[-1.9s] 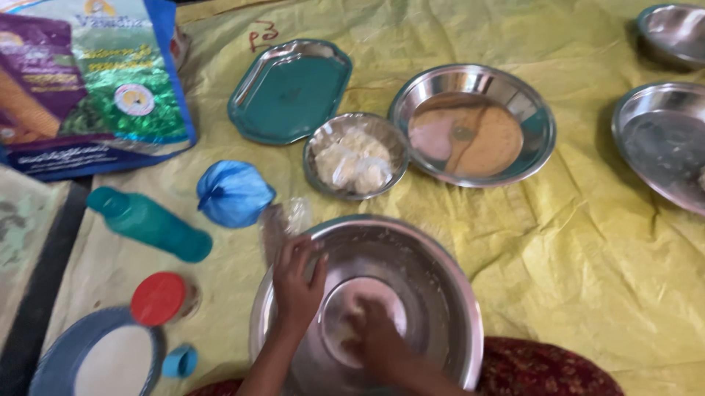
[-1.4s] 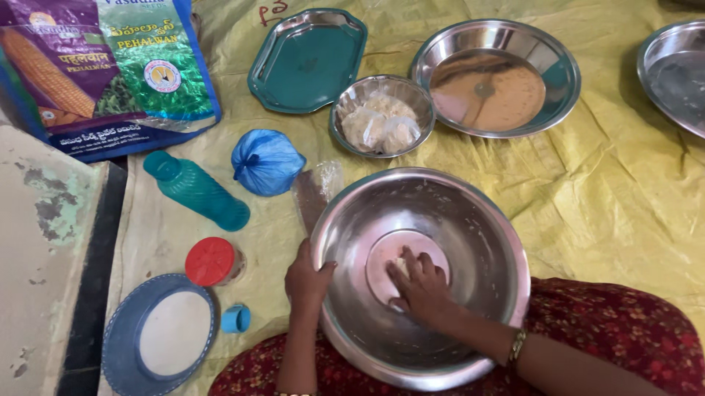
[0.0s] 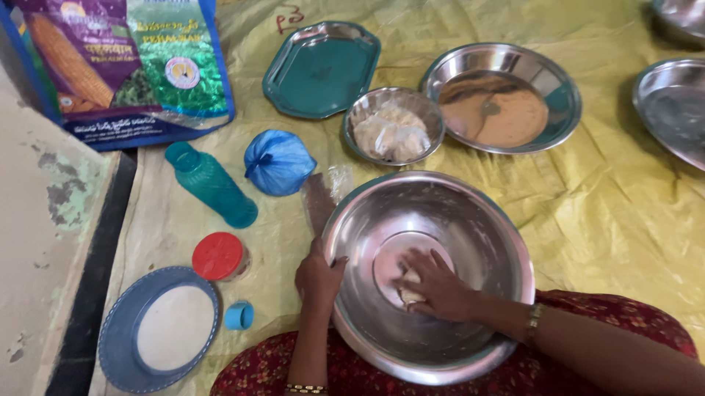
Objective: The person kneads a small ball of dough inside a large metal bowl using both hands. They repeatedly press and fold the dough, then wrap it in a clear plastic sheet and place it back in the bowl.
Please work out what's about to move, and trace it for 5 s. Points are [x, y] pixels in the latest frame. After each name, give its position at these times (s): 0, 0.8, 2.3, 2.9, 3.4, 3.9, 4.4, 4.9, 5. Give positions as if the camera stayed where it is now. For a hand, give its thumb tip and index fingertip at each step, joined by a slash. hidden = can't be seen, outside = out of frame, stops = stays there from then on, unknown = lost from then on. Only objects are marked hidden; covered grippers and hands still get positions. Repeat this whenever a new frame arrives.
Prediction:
small ball of dough: [411, 286] [382, 235] [395, 304] [448, 197] [410, 266] [378, 238] [409, 211] [402, 253] [398, 250]
large steel mixing bowl: [425, 277] [420, 260] [416, 255] [414, 256] [415, 258] [420, 260] [422, 258] [422, 264] [424, 264]
right hand: [409, 306]/[399, 279] [376, 259]/[380, 228] [388, 315]/[385, 297] [428, 218]/[426, 196] [422, 276]/[418, 260] [366, 260]/[371, 241] [383, 231]/[395, 210] [399, 273]/[401, 242] [384, 268]/[388, 240]

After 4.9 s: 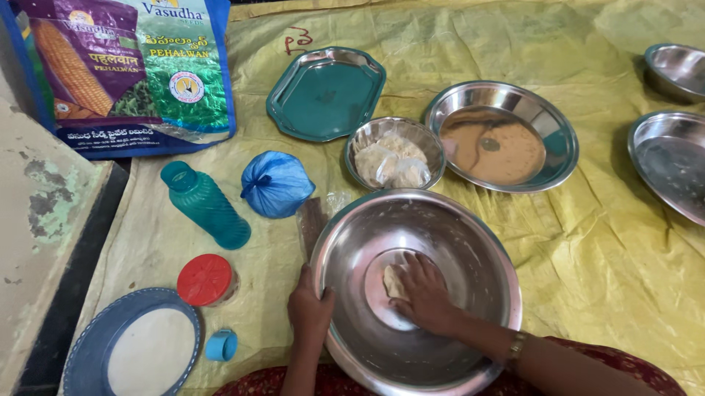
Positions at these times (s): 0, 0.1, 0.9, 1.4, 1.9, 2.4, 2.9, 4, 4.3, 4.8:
small ball of dough: [397, 282] [392, 278] [395, 291] [385, 293] [373, 261] [396, 314] [399, 244] [410, 302] [391, 262] [397, 270]
right hand: [393, 303]/[397, 270] [378, 296]/[383, 267] [407, 345]/[395, 307] [379, 314]/[374, 286] [361, 268]/[373, 253] [401, 323]/[393, 300] [387, 247]/[398, 236] [393, 333]/[396, 292] [378, 274]/[385, 262] [384, 299]/[383, 271]

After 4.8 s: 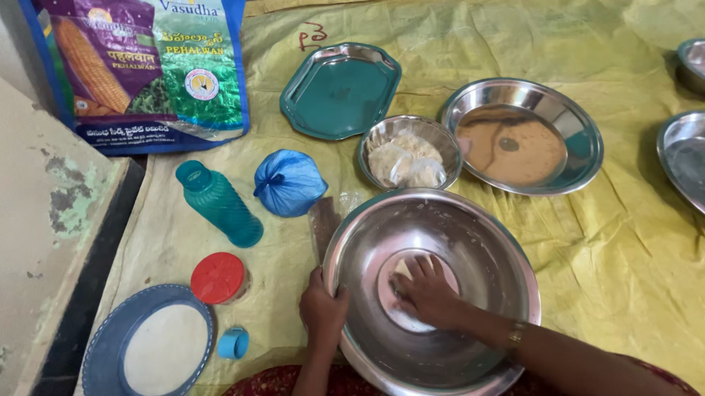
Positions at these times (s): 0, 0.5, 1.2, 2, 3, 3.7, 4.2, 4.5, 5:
small ball of dough: [410, 274] [421, 310] [394, 241] [395, 276] [400, 288] [397, 254] [394, 303] [389, 284] [400, 296]
right hand: [396, 303]/[395, 274] [422, 330]/[417, 302] [380, 246]/[391, 233] [377, 298]/[382, 272] [400, 320]/[397, 290] [376, 275]/[379, 245] [398, 325]/[391, 293] [378, 302]/[378, 272] [402, 339]/[391, 296]

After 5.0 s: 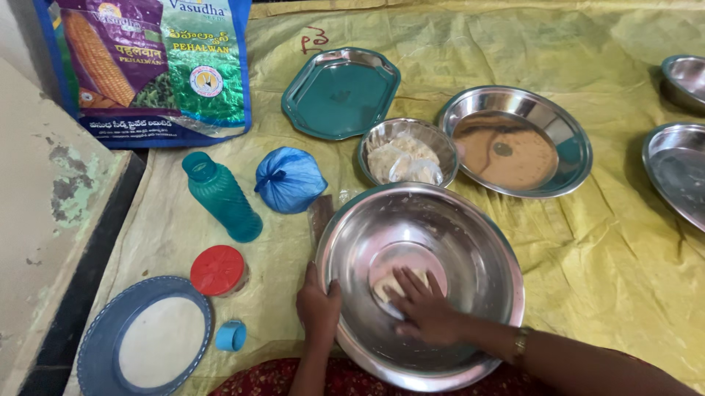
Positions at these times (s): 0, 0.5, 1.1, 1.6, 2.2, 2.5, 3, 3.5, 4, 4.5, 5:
small ball of dough: [394, 289] [388, 295] [393, 288] [397, 292] [401, 285] [415, 284] [434, 293] [406, 284] [400, 254] [406, 287] [389, 248]
right hand: [395, 330]/[385, 289] [403, 305]/[405, 306] [401, 281]/[400, 286] [416, 306]/[417, 306] [421, 275]/[417, 280] [388, 312]/[369, 290] [454, 316]/[444, 295] [392, 304]/[395, 284] [385, 242]/[399, 238] [411, 308]/[403, 282] [373, 247]/[382, 239]

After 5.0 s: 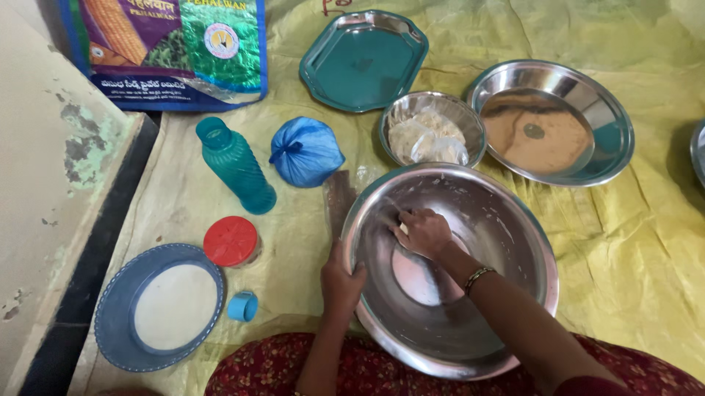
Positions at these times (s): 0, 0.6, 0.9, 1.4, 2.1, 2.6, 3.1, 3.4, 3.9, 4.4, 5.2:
small ball of dough: [409, 229] [419, 273] [416, 266] [395, 249] [443, 293] [410, 238] [427, 276] [426, 283] [412, 232] [424, 263] [430, 272]
large steel mixing bowl: [447, 271] [450, 274] [451, 278] [447, 269] [438, 268] [444, 267] [441, 270] [442, 273] [444, 273] [454, 286] [455, 276]
right hand: [392, 227]/[402, 219] [432, 317]/[417, 283] [400, 287]/[401, 259] [379, 265]/[395, 244] [440, 302]/[448, 270] [395, 243]/[399, 228] [425, 317]/[419, 278] [428, 306]/[412, 271] [423, 242]/[405, 224] [417, 288]/[416, 249] [428, 312]/[423, 276]

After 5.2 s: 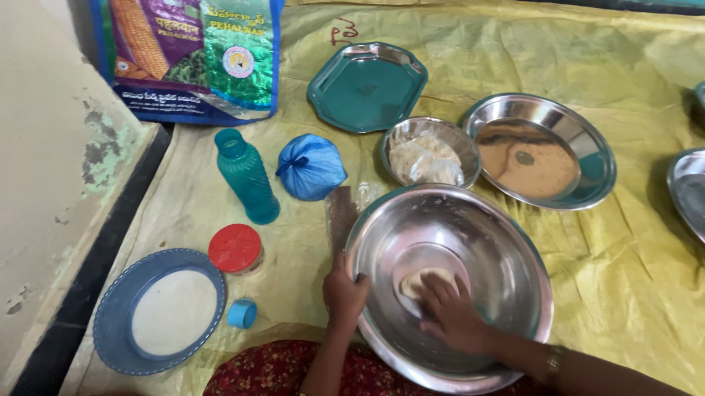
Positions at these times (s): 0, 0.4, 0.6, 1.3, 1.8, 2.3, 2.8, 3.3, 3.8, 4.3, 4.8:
small ball of dough: [424, 285] [414, 295] [400, 269] [418, 286] [405, 239] [424, 311] [411, 263] [408, 308] [405, 275] [406, 300] [476, 308]
large steel mixing bowl: [447, 288] [444, 289] [440, 290] [433, 285] [438, 282] [434, 290] [437, 288] [439, 287] [441, 292] [444, 287] [456, 298]
left hand: [363, 278]/[342, 254] [361, 277]/[341, 250] [360, 276]/[342, 248] [351, 277]/[328, 252] [354, 274]/[333, 251] [352, 278]/[331, 254] [355, 276]/[333, 251] [356, 274]/[337, 252] [358, 278]/[337, 256] [367, 279]/[333, 244] [482, 293]/[434, 250]
right hand: [422, 323]/[418, 288] [406, 319]/[400, 281] [387, 276]/[400, 257] [416, 312]/[419, 272] [387, 228]/[404, 191] [423, 356]/[419, 321] [395, 237]/[402, 206] [402, 326]/[395, 291] [385, 248]/[392, 219] [414, 316]/[394, 285] [507, 278]/[470, 246]

